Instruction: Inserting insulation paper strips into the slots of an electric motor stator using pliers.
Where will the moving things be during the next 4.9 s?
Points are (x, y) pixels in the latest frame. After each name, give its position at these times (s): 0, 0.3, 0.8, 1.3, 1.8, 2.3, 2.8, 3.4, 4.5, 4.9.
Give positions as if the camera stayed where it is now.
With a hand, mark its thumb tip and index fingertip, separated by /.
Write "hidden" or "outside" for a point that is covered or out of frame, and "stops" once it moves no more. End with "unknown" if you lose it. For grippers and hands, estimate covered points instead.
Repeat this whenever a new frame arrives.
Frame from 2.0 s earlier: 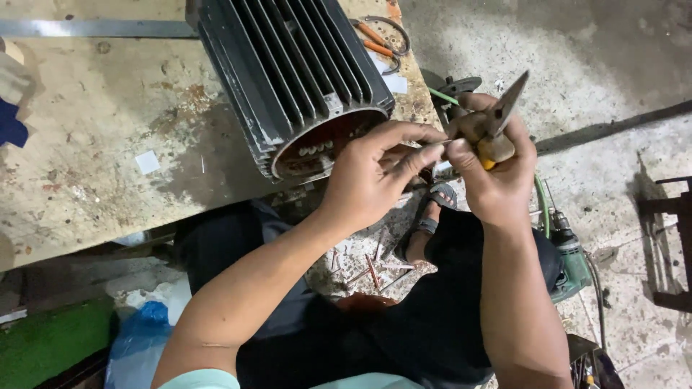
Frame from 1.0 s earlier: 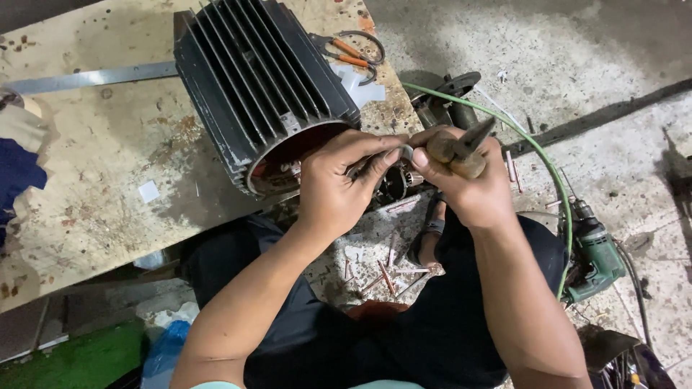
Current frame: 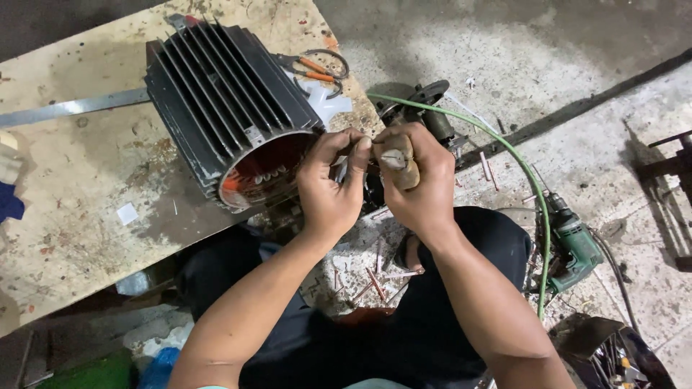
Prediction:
yellow-handled long-nose pliers: (398, 161) (420, 155) (426, 151) (400, 157) (420, 155) (395, 172) (398, 181) (392, 182) (447, 149) (415, 160)
white insulation paper strip: (344, 168) (370, 149) (391, 135) (372, 148) (367, 148) (340, 165) (346, 155) (342, 158) (383, 173) (362, 168)
left hand: (365, 143)/(365, 140) (374, 138)/(372, 137) (386, 136)/(383, 138) (370, 137)/(371, 136) (361, 144)/(358, 134) (356, 150)/(358, 153) (349, 156)/(347, 141) (349, 158)/(348, 143) (356, 186)/(348, 153) (354, 172)/(359, 156)
right hand: (385, 140)/(382, 150) (394, 136)/(393, 145) (407, 134)/(404, 144) (388, 136)/(389, 152) (375, 146)/(398, 164) (364, 153)/(374, 165) (383, 195)/(381, 168) (360, 191)/(370, 172) (392, 159)/(405, 154) (370, 157)/(379, 156)

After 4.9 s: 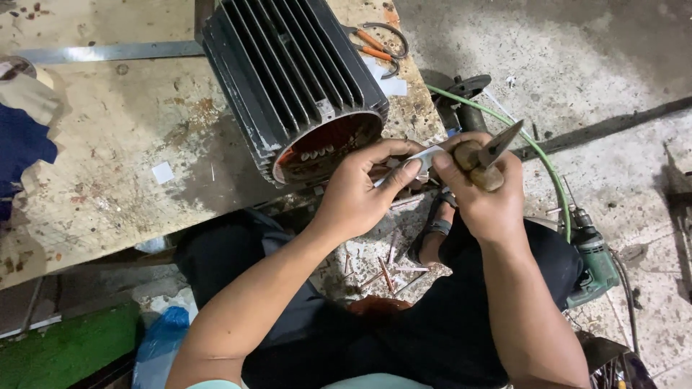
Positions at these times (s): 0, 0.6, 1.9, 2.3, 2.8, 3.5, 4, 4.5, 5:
yellow-handled long-nose pliers: (482, 160) (470, 171) (457, 174) (454, 176) (461, 169) (430, 185) (426, 181) (421, 118) (413, 118)
white insulation paper strip: (422, 160) (419, 157) (385, 157) (393, 161) (403, 153) (379, 162) (375, 166) (386, 145) (394, 185)
left hand: (415, 164)/(421, 147) (412, 161)/(420, 150) (407, 143)/(410, 140) (414, 157)/(410, 145) (407, 150)/(404, 139) (397, 155)/(398, 145) (396, 157)/(397, 149) (376, 145)/(383, 133) (388, 163)/(403, 147)
right hand: (432, 150)/(440, 149) (417, 159)/(425, 162) (422, 154)/(423, 159) (423, 148)/(423, 150) (413, 173)/(418, 178) (416, 203)/(412, 168) (397, 182)/(409, 159) (413, 144)/(433, 107) (404, 171)/(399, 170)

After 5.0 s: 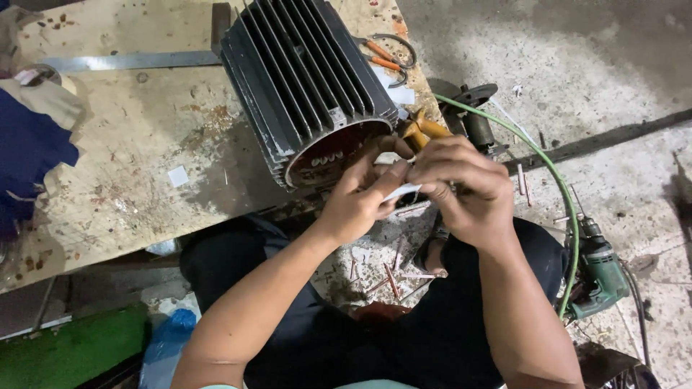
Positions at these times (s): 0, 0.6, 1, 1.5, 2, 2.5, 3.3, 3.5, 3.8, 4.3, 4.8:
white insulation paper strip: (403, 191) (411, 167) (396, 209) (408, 161) (431, 152) (401, 195) (410, 187) (404, 167) (401, 177) (363, 172) (360, 167)
left hand: (397, 170)/(411, 155) (411, 169)/(414, 149) (411, 169)/(413, 152) (392, 168)/(395, 157) (404, 179)/(399, 148) (407, 172)/(411, 153) (400, 171)/(401, 154) (393, 166)/(389, 139) (398, 179)/(393, 158) (244, 91)/(231, 52) (289, 65)/(257, 18)
right hand: (413, 177)/(408, 176) (421, 159)/(425, 151) (420, 150)/(419, 143) (417, 166)/(405, 142) (455, 142)/(459, 133) (417, 157)/(422, 150) (410, 159)/(417, 152) (392, 181)/(399, 161) (387, 191)/(397, 165) (368, 181)/(371, 170) (348, 160)/(358, 149)

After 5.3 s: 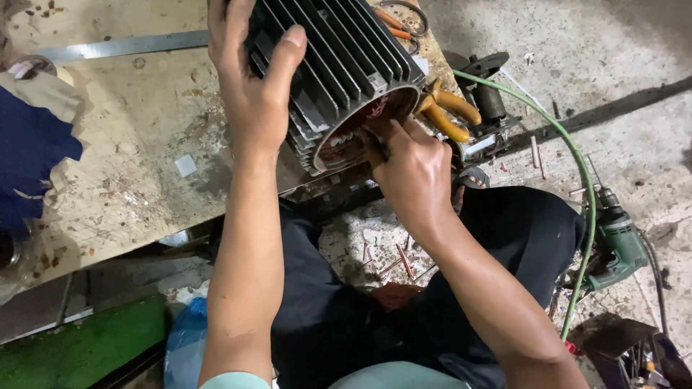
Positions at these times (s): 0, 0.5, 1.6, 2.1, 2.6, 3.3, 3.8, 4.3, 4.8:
finned electric motor stator: (330, 70) (330, 75) (328, 79) (326, 72) (324, 74) (323, 71) (314, 61) stops
left hand: (295, 40)/outside (291, 40)/outside (286, 42)/outside (283, 44)/outside (279, 45)/outside (276, 44)/outside (384, 157)/(395, 142) (443, 185)/(471, 140) (418, 168)/(459, 142)
right hand: (369, 134)/(375, 117) (386, 156)/(385, 151) (371, 169)/(379, 138) (378, 129)/(380, 120) (369, 115)/(375, 109) (367, 117)/(373, 115) (426, 59)/(430, 47) (422, 70)/(429, 57) (394, 43)/(405, 36)

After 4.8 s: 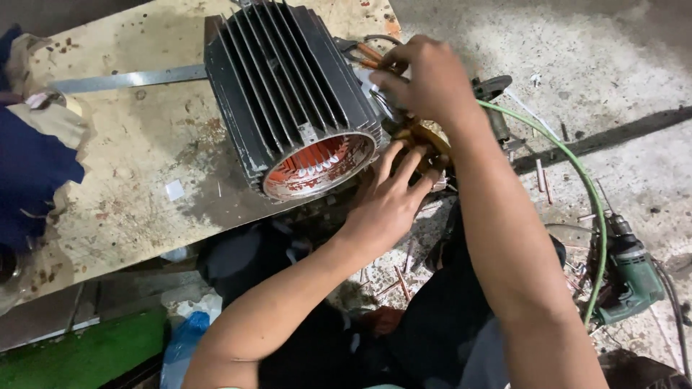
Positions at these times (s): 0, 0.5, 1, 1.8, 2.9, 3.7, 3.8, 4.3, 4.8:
white insulation paper strip: hidden hidden hidden (421, 75) (380, 199) (398, 180) (399, 178) (409, 167) (387, 168)
left hand: (396, 199)/(435, 175) (411, 187)/(421, 182) (406, 194)/(429, 186) (405, 191)/(432, 154) (372, 188)/(379, 179) (389, 180)/(398, 168) (384, 177)/(396, 165) (390, 172)/(401, 162) (387, 162)/(386, 151)
right hand: (371, 81)/(383, 73) (370, 93)/(376, 86) (397, 102)/(369, 90) (443, 95)/(449, 91) (406, 182)/(402, 183) (400, 175)/(405, 168) (405, 175)/(409, 167) (417, 160)/(415, 164) (396, 169)/(398, 157)

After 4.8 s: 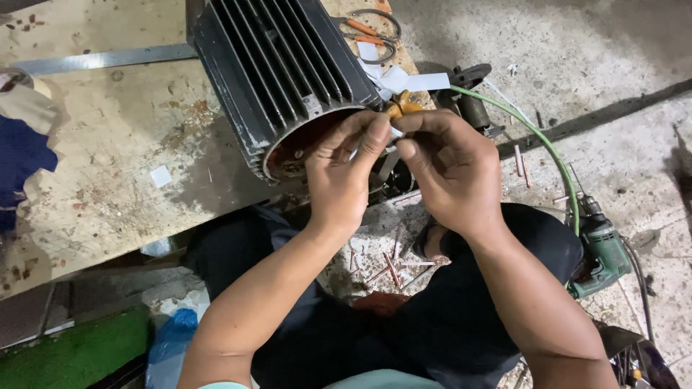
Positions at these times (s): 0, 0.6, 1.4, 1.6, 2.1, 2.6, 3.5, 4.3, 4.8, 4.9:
yellow-handled long-nose pliers: (401, 107) (402, 114) (431, 166) (428, 170) (428, 169) (445, 157) (461, 148) (450, 164) (436, 163) (437, 158)
white insulation paper strip: (391, 136) (381, 129) (382, 139) (378, 137) (377, 139) (381, 164) (400, 165) (401, 150) (355, 163) (351, 160)
left hand: (391, 129)/(389, 120) (379, 132)/(382, 117) (388, 142)/(387, 126) (389, 141)/(387, 127) (392, 143)/(388, 128) (391, 148)/(381, 126) (388, 169)/(394, 161) (388, 162)/(395, 154) (390, 146)/(392, 136) (385, 142)/(388, 136)
right hand: (401, 136)/(403, 124) (405, 124)/(408, 110) (419, 189)/(412, 153) (425, 194)/(412, 156) (398, 185)/(406, 156) (401, 191)/(408, 132) (415, 151)/(417, 160) (409, 147)/(411, 153) (405, 146)/(415, 163) (398, 147)/(415, 167)

